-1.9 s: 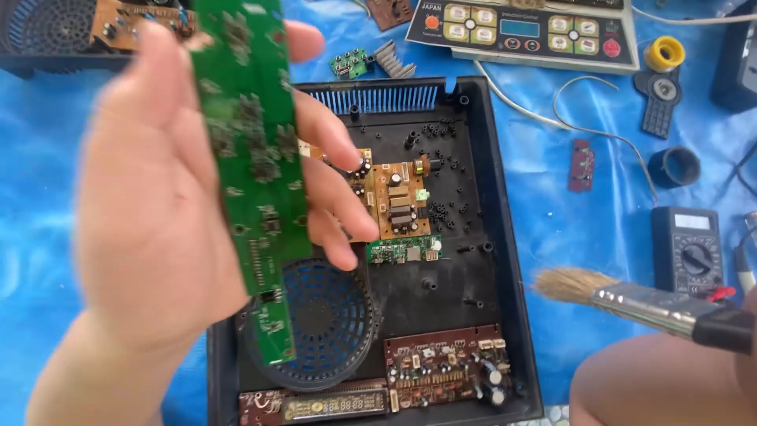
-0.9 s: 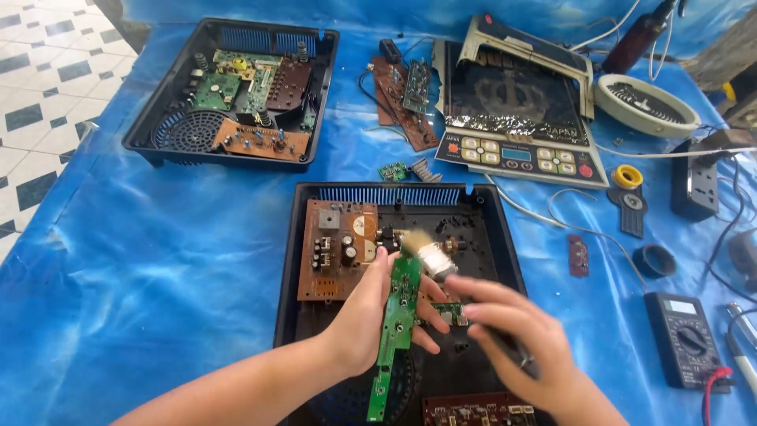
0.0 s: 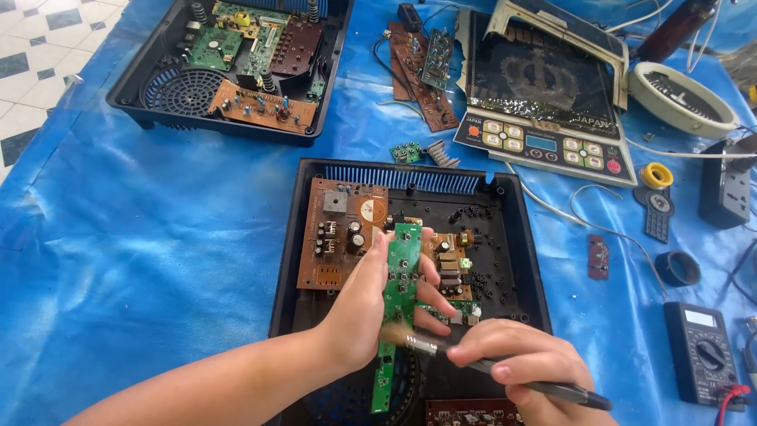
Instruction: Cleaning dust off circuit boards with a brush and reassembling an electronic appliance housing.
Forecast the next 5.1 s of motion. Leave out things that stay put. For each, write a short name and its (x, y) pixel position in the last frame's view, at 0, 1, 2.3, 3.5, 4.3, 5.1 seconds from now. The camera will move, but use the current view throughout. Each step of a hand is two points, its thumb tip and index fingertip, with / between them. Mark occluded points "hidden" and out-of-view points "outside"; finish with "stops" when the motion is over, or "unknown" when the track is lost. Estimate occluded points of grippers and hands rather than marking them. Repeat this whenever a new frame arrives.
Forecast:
long green circuit board: (397, 305) (395, 295) (401, 304) (401, 305) (396, 300) (393, 291)
black-handled paintbrush: (485, 363) (479, 366) (488, 337) (478, 323) (476, 341) (479, 347)
left hand: (385, 230)/(441, 243) (376, 229)/(418, 223) (385, 236)/(433, 238) (387, 236)/(439, 244) (379, 232)/(429, 240) (375, 229)/(421, 232)
right hand: (516, 381)/(493, 371) (518, 381)/(493, 371) (534, 371)/(517, 362) (515, 378)/(488, 365) (512, 388)/(477, 371) (508, 378)/(477, 360)

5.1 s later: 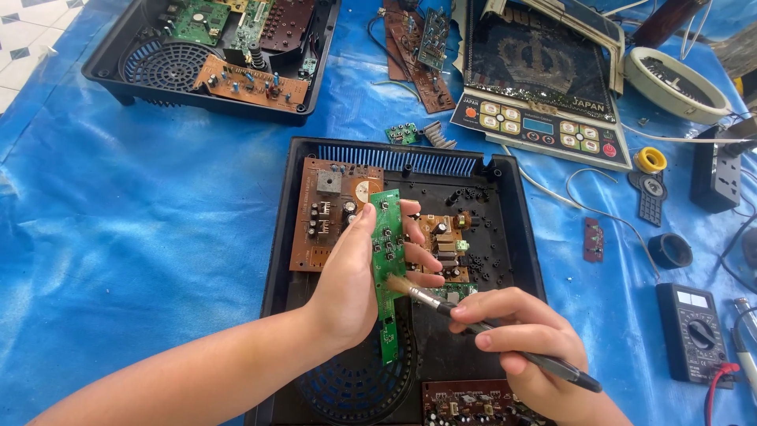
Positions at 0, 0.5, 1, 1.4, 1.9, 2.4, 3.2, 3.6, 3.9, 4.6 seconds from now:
long green circuit board: (389, 270) (400, 286) (403, 300) stops
black-handled paintbrush: (479, 324) (487, 294) (502, 300) (511, 292) (502, 305) (526, 273) (536, 278) (522, 289) (514, 292) (503, 296)
left hand: (371, 206)/(418, 209) (383, 209)/(448, 236) (394, 226)/(458, 246) (397, 223)/(455, 242) (398, 221)/(455, 243) (402, 221)/(446, 266) (413, 237)/(458, 240) (409, 235)/(453, 235) (409, 242)/(452, 233) (401, 229)/(451, 228)
right hand: (510, 354)/(478, 337) (519, 349)/(483, 327) (547, 352)/(512, 328) (533, 339)/(508, 320) (528, 347)/(502, 325) (544, 298)/(556, 275) (575, 301)/(572, 289) (560, 301)/(557, 308) (551, 310)/(550, 307) (523, 323)/(528, 315)

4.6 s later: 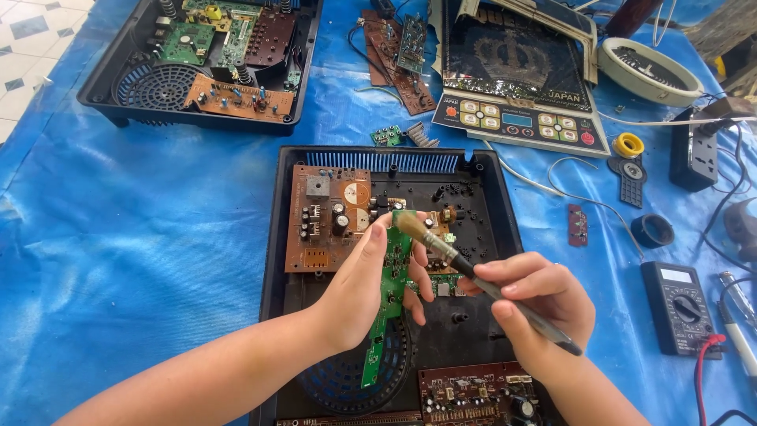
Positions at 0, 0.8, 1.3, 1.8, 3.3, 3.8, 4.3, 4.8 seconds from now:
long green circuit board: (390, 290) (384, 280) (382, 277) (383, 274) (386, 267) (381, 264) (387, 275) (388, 281)
black-handled paintbrush: (481, 280) (473, 300) (477, 299) (464, 315) (481, 288) (478, 311) (474, 286) (475, 280)
left hand: (382, 225)/(431, 221) (370, 210)/(412, 207) (371, 211)/(407, 205) (370, 210)/(406, 207) (372, 213)/(410, 210) (367, 209)/(399, 203) (376, 220)/(421, 210) (378, 222)/(430, 219)
right hand: (501, 304)/(505, 296) (521, 340)/(481, 309) (535, 315)/(484, 299) (512, 317)/(469, 318) (531, 303)/(497, 289) (524, 300)/(486, 310) (515, 326)/(496, 306) (517, 327)/(488, 307)

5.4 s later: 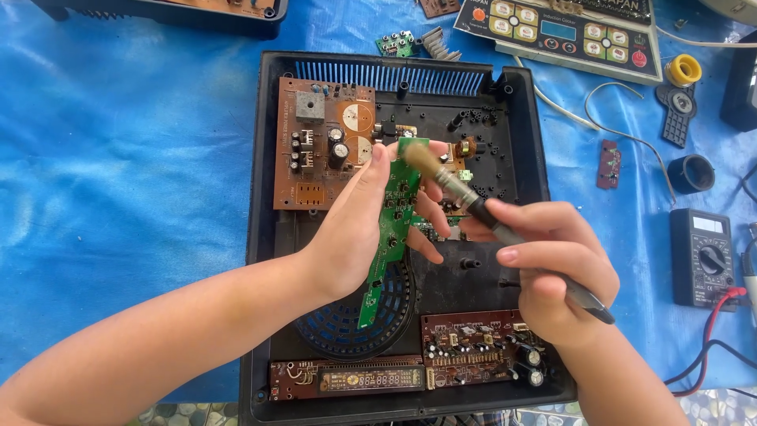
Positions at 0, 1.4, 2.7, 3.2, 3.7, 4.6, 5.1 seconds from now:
black-handled paintbrush: (497, 225) (496, 253) (524, 231) (491, 229) (472, 244) (470, 238) (458, 258)
left hand: (384, 148)/(450, 151) (367, 134)/(422, 136) (365, 131)/(419, 177) (377, 132)/(436, 200) (378, 134)/(447, 178) (381, 139)/(448, 190) (374, 134)/(437, 184)
right hand: (548, 283)/(505, 257) (548, 271)/(510, 266) (593, 281)/(552, 238) (496, 282)/(519, 261) (488, 314)/(475, 275) (490, 319)/(470, 271) (485, 343)/(457, 289)

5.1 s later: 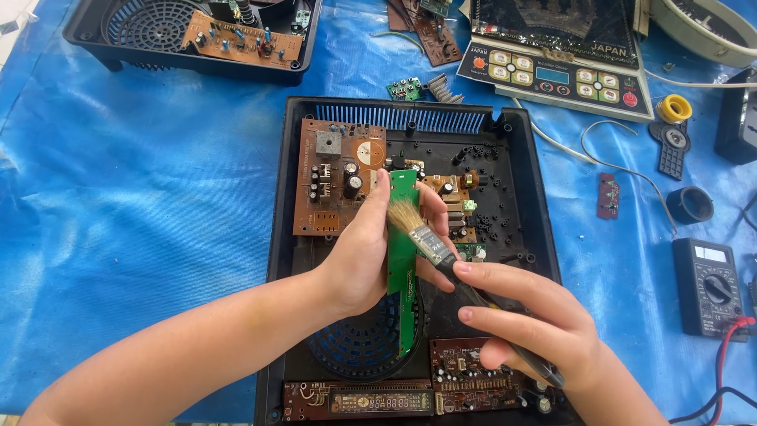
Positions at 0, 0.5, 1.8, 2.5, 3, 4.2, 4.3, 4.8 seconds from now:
long green circuit board: (402, 253) (406, 257) (393, 238) (388, 231) (428, 232) (573, 181) (559, 195) (520, 201)
black-handled paintbrush: (464, 282) (479, 276) (484, 304) (539, 316) (504, 309) (675, 258) (643, 248) (574, 236)
left hand: (387, 168)/(444, 213) (397, 172)/(445, 218) (355, 161)/(425, 194) (354, 153)/(407, 185) (411, 184)/(439, 209) (419, 202)/(439, 181) stops
right hand: (490, 362)/(464, 311) (508, 342)/(474, 295) (522, 362)/(485, 324) (601, 324)/(537, 317) (457, 305)/(470, 261) (622, 220)/(600, 223) (591, 231)/(573, 223) (524, 236)/(521, 224)

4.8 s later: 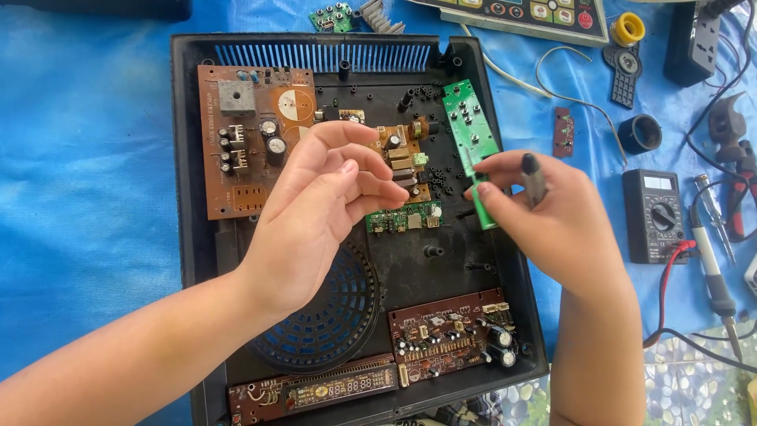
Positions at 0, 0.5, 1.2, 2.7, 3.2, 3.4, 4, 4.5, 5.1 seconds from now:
long green circuit board: (474, 148) (461, 140) (448, 156) (450, 161) stops
black-handled paintbrush: (533, 183) (522, 189) (503, 191) (484, 214) (482, 216) (478, 218) (472, 223) (468, 228) (476, 223)
small green board with USB ports: (405, 218) (405, 218) (405, 218) (429, 216) (430, 214) (429, 215) (428, 215) (431, 217) (438, 220)
left hand: (350, 167)/(377, 141) (350, 169)/(380, 154) (384, 195)/(412, 196) (371, 223)/(386, 238) (372, 220)/(388, 238) (362, 228)/(387, 241) (391, 219)/(390, 237) (373, 224)/(387, 244) (415, 217)/(404, 240)
right hand: (480, 188)/(477, 175) (474, 194)/(469, 181) (461, 195)/(459, 186) (463, 213)/(459, 202) (460, 219)/(460, 200) (459, 224)/(457, 201) (455, 234)/(457, 202) (454, 234)/(460, 203) (461, 226)/(448, 201)

